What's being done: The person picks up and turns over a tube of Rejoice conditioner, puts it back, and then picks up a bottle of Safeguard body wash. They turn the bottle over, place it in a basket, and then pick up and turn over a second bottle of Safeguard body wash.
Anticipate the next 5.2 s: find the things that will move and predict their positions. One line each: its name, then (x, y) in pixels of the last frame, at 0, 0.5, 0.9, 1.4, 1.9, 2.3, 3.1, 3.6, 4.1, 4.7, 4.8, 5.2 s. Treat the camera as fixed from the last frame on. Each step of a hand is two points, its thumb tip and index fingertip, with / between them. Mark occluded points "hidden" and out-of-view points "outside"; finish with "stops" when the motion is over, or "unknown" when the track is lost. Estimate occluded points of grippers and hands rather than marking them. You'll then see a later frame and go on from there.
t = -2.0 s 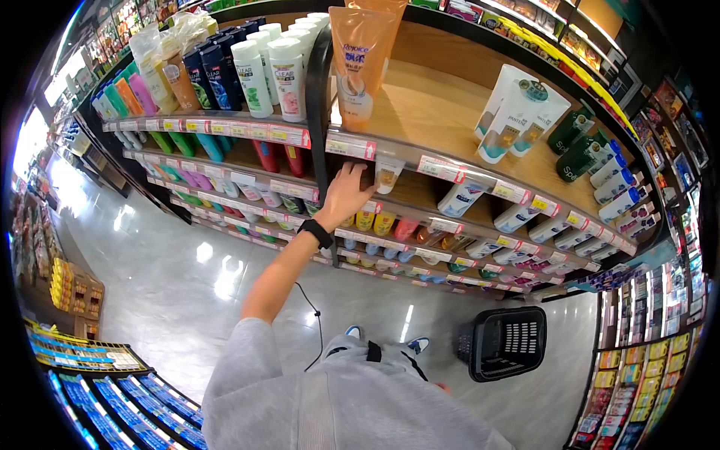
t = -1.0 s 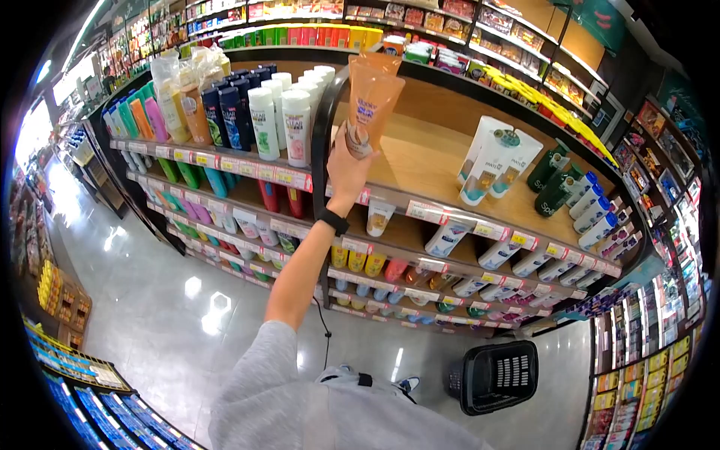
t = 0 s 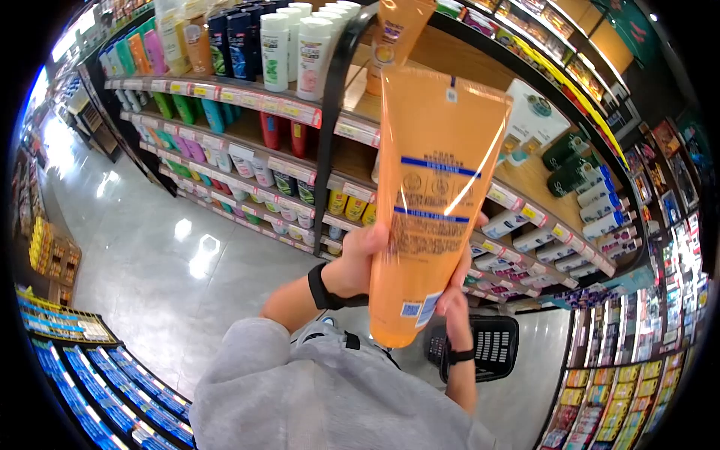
orange Rejoice conditioner tube: (429, 205) (476, 289) (477, 237) (466, 241) (448, 245) (436, 247) (494, 224) (531, 250) (534, 282) (535, 279) (536, 284) (542, 276)
left hand: (358, 221)/(480, 217) (423, 327)/(491, 311) (454, 285)/(460, 238) (456, 283)/(452, 238) (429, 294)/(431, 247) (405, 304)/(409, 252) (430, 318)/(441, 285) (453, 331)/(458, 306) (440, 362)/(448, 341) (444, 376)/(459, 349) (445, 381)/(463, 351) (452, 384)/(471, 353)
right hand: (445, 290)/(439, 284) (509, 303)/(438, 239) (507, 223)/(467, 185) (467, 234)/(458, 200) (444, 261)/(431, 212) (420, 269)/(412, 213) (557, 227)/(479, 176) (600, 271)/(529, 209) (610, 292)/(550, 230) (605, 285)/(541, 233) (602, 289)/(541, 238) (599, 282)/(545, 231)

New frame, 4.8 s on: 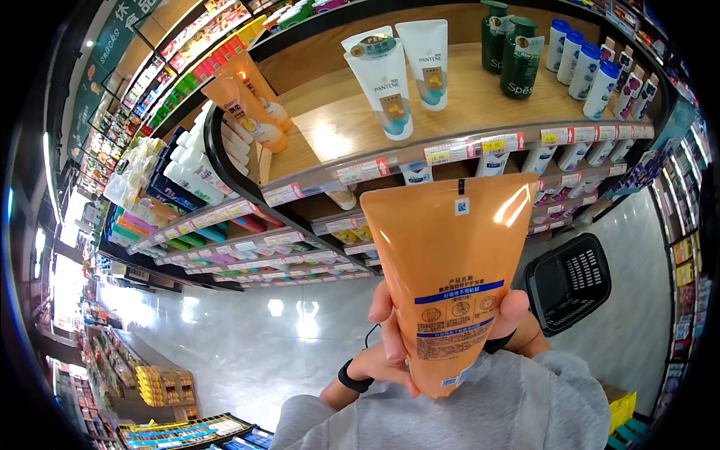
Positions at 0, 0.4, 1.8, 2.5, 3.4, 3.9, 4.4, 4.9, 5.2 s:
orange Rejoice conditioner tube: (452, 287) (456, 273) (408, 234) (379, 249) (376, 234) (365, 241) (371, 229) (362, 226) (337, 259)
left hand: (408, 402)/(445, 360) (414, 405)/(448, 363) (379, 345)/(384, 324) (351, 343)/(358, 309) (334, 336)/(350, 309) (344, 332)/(352, 311) (332, 340)/(364, 294) (300, 307)/(311, 258) (293, 310)/(291, 249)
right hand: (529, 292)/(378, 252) (535, 267)/(388, 236) (462, 214)/(348, 168) (417, 247)/(350, 158) (417, 232)/(332, 170) (364, 246)/(300, 194) (359, 233)/(313, 184) (348, 247)/(351, 203) (349, 282)/(340, 224)

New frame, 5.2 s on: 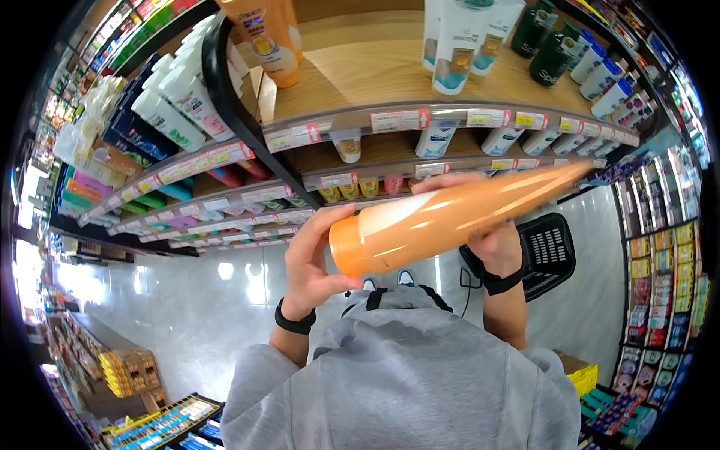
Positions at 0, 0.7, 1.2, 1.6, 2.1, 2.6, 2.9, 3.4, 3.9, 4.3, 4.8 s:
orange Rejoice conditioner tube: (444, 219) (386, 243) (396, 253) (403, 277) (403, 290) (362, 247) (363, 233) (411, 221) (407, 190) (410, 191) (435, 191)
left hand: (368, 290)/(346, 206) (325, 199)/(381, 181) (405, 290)/(399, 224) (407, 321)/(407, 246) (402, 327)/(412, 257) (344, 261)/(347, 189) (265, 236)/(317, 191) (312, 235)/(342, 230) (324, 230)/(350, 212) (328, 229)/(350, 214) (364, 234)/(425, 238)
right hand: (493, 248)/(437, 176) (406, 254)/(381, 249) (402, 267)/(395, 219) (437, 213)/(415, 207) (484, 273)/(417, 260) (421, 254)/(406, 236) (425, 250)/(422, 231) (462, 181)/(455, 178) (456, 172)/(387, 134) (437, 190)/(383, 149) (493, 126)/(415, 114)

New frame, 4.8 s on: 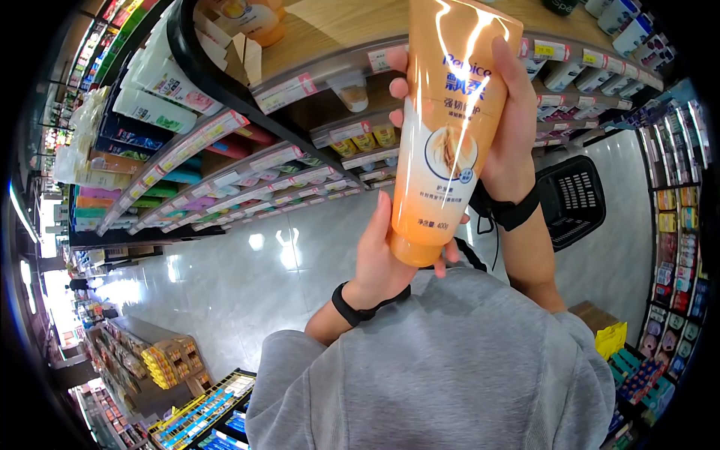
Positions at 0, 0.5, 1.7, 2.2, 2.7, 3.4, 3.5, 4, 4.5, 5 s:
orange Rejoice conditioner tube: (450, 126) (447, 128) (459, 194) (450, 191) (412, 194) (353, 208) (353, 215) (346, 232) (389, 242) (383, 221)
left hand: (371, 187)/(446, 185) (365, 199)/(441, 192) (435, 346)/(454, 293) (428, 345)/(452, 289) (406, 339)/(433, 270) (359, 339)/(403, 287) (356, 340)/(399, 292) (333, 343)/(384, 293) (376, 354)/(420, 299) (359, 305)/(402, 224)
right hand: (512, 40)/(410, 36) (488, 44)/(412, 46) (567, 202)/(359, 129) (553, 188)/(357, 122) (498, 182)/(313, 133) (389, 198)/(266, 161) (384, 212)/(266, 165) (359, 235)/(281, 177) (437, 239)/(321, 176) (392, 275)/(359, 160)

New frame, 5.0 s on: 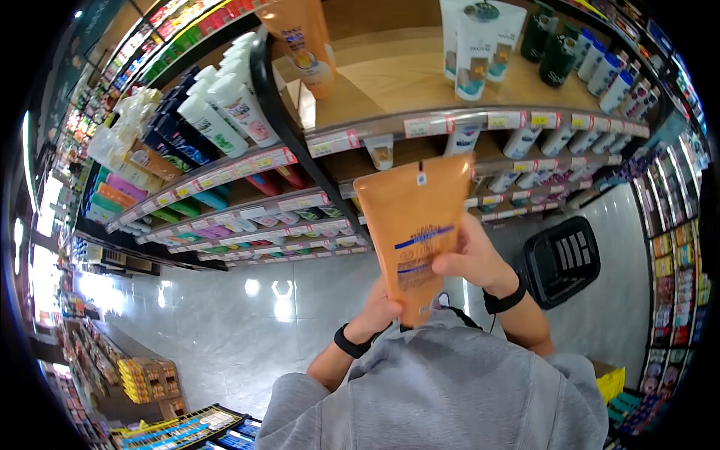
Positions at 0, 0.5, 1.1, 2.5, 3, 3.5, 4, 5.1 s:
orange Rejoice conditioner tube: (420, 238) (416, 153) (324, 55) (295, 70) (309, 74) (310, 89) (301, 71) (301, 71)
left hand: (396, 303)/(426, 253) (390, 214)/(375, 176) (324, 83)/(317, 70) (331, 125)/(320, 100) (362, 186)/(362, 176) (402, 239)/(402, 238) (378, 273)/(376, 273) (373, 312)/(373, 313)
right hand: (431, 266)/(409, 192) (408, 205)/(405, 165) (329, 78)/(324, 46) (324, 109)/(319, 84) (326, 108)/(324, 86) (327, 117)/(327, 83) (462, 177)/(459, 178) (490, 291)/(489, 289)

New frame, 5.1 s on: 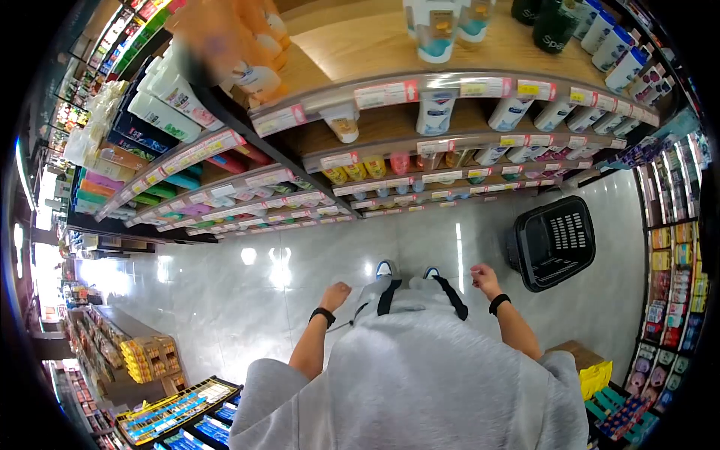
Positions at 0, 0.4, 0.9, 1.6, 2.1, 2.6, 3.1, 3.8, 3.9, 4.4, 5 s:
left hand: (347, 289)/(348, 290) (364, 315)/(363, 316) (391, 275)/(385, 269) (448, 117)/(432, 99) (410, 116)/(405, 103) (397, 110)/(389, 96) (404, 109)/(395, 96) (424, 104)/(422, 93) (421, 101)/(420, 91) (445, 108)/(439, 103) (428, 93)/(420, 85)
right hand: (470, 273)/(470, 270) (485, 304)/(482, 297) (496, 316)/(494, 309) (500, 315)/(501, 308) (500, 303)/(500, 297) (496, 305)/(496, 301) (492, 301)/(492, 298) (493, 302)/(490, 300) (491, 304)/(488, 303) (490, 299)/(487, 300) (503, 290)/(501, 291)

